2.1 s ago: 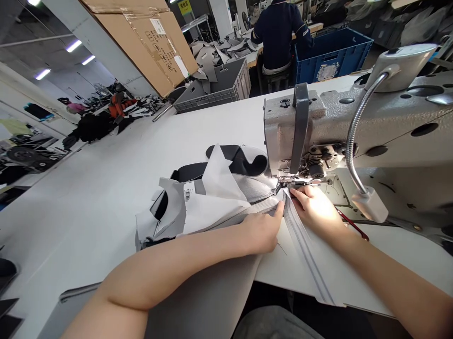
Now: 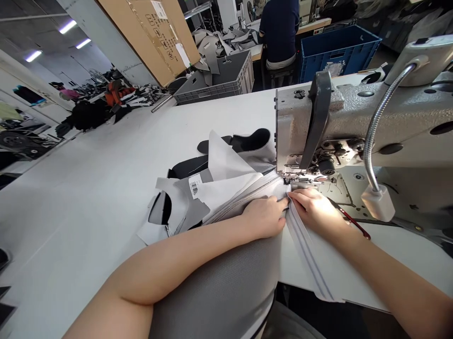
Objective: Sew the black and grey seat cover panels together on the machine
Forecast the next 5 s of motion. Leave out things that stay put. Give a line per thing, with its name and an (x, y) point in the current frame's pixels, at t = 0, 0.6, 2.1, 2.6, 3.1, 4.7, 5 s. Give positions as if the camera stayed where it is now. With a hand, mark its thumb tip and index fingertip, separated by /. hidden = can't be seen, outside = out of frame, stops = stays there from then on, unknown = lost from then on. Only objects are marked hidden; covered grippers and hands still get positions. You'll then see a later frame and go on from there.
black and grey seat cover: (218, 226) (221, 225) (220, 227) (185, 248) (183, 250) hidden (148, 207)
red thread snips: (355, 223) (355, 223) (343, 217) (341, 226) stops
large black scissors: hidden hidden outside (403, 273) (333, 276) hidden hidden
light grey strip: (309, 251) (310, 251) (312, 246) (271, 262) (270, 255) hidden hidden
left hand: (284, 218)/(286, 201) (281, 196)/(283, 194) (283, 194)/(282, 191) (259, 242)/(270, 235) (259, 206)/(260, 208) unknown
right hand: (293, 198)/(286, 195) (299, 197)/(286, 188) (351, 225)/(335, 212) unknown

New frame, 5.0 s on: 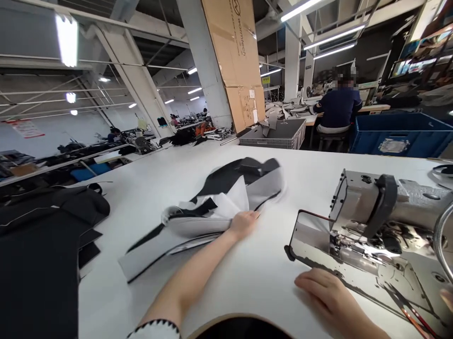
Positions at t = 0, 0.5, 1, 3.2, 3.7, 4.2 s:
black and grey seat cover: (209, 215) (217, 237) (229, 266) (223, 252) (232, 272) (247, 273)
right hand: (309, 287)/(295, 284) (304, 282)/(288, 272) (249, 297)/(249, 266) (271, 250)/(268, 252) (282, 287)/(269, 281) (266, 328)/(259, 322)

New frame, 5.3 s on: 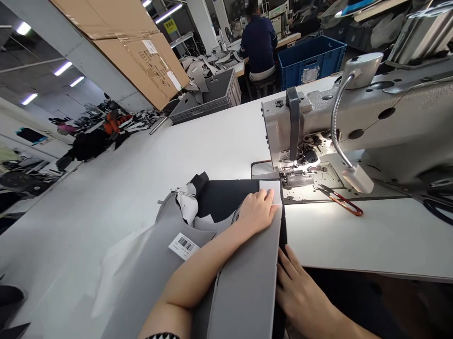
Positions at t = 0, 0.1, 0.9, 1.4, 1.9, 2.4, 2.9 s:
black and grey seat cover: (212, 259) (214, 259) (222, 259) (225, 259) (223, 266) (226, 256) (231, 251)
left hand: (276, 205)/(271, 190) (279, 206)/(276, 190) (286, 200)/(285, 185) (287, 197)/(285, 182) (285, 201)/(283, 190) (284, 190)/(284, 186) (287, 199)/(285, 188)
right hand: (268, 288)/(260, 269) (269, 295)/(261, 274) (280, 291)/(268, 273) (281, 286)/(270, 269) (282, 306)/(269, 294) (288, 291)/(276, 283) (293, 283)/(276, 278)

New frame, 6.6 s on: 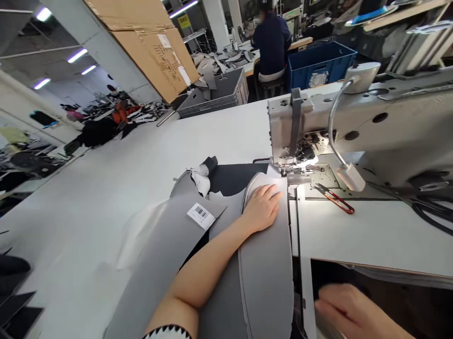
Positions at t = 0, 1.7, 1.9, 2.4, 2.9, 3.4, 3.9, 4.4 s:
black and grey seat cover: (216, 250) (214, 249) (215, 249) (227, 238) (229, 228) (231, 229) (233, 231) (236, 225)
grey strip with black edge: (304, 254) (312, 242) (308, 245) (293, 263) (293, 258) (295, 260) (298, 266) hidden
left hand: (277, 205)/(282, 194) (286, 291)/(269, 281) (285, 290)/(267, 279) (294, 212)/(291, 209) (282, 188)/(284, 179) (282, 187)/(284, 179) (282, 186)/(284, 179) (279, 192)/(284, 186)
right hand: (315, 290)/(330, 312) (303, 231)/(292, 216) (298, 230)/(287, 209) (286, 227)/(279, 204) (284, 230)/(282, 200) (286, 230)/(283, 204) (292, 233)/(293, 240) (294, 262)/(292, 270)

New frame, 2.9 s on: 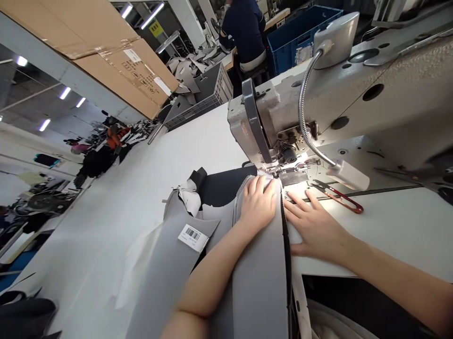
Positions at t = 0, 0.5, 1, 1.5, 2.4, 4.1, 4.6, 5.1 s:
black and grey seat cover: (219, 254) (221, 255) (223, 259) (225, 252) (224, 252) (229, 240) (231, 242) (232, 228)
grey strip with black edge: (297, 278) (300, 280) (302, 291) hidden hidden hidden hidden hidden
left hand: (275, 195)/(276, 182) (275, 192)/(276, 182) (275, 191)/(277, 182) (272, 199)/(276, 190) (273, 191)/(278, 188) (284, 237)/(283, 208) (269, 235)/(275, 206) (269, 209)/(276, 190)
right hand: (283, 244)/(276, 208) (286, 245)/(278, 212) (290, 251)/(293, 259) (295, 291)/(295, 299) (307, 285)/(286, 282) (305, 239)/(276, 227) unknown

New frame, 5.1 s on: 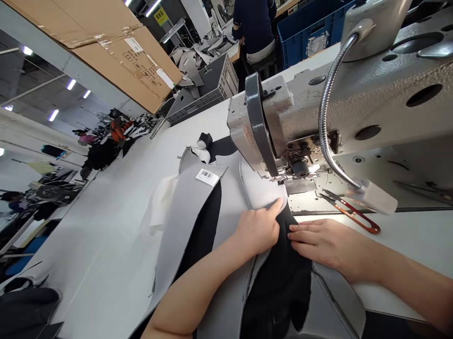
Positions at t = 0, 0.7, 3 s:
black and grey seat cover: (230, 240) (232, 237) (225, 225)
left hand: (271, 220)/(280, 199) (267, 212)/(278, 196) (269, 215)/(271, 195)
right hand: (312, 255)/(294, 254) (314, 230)/(284, 219) (310, 226)/(297, 234)

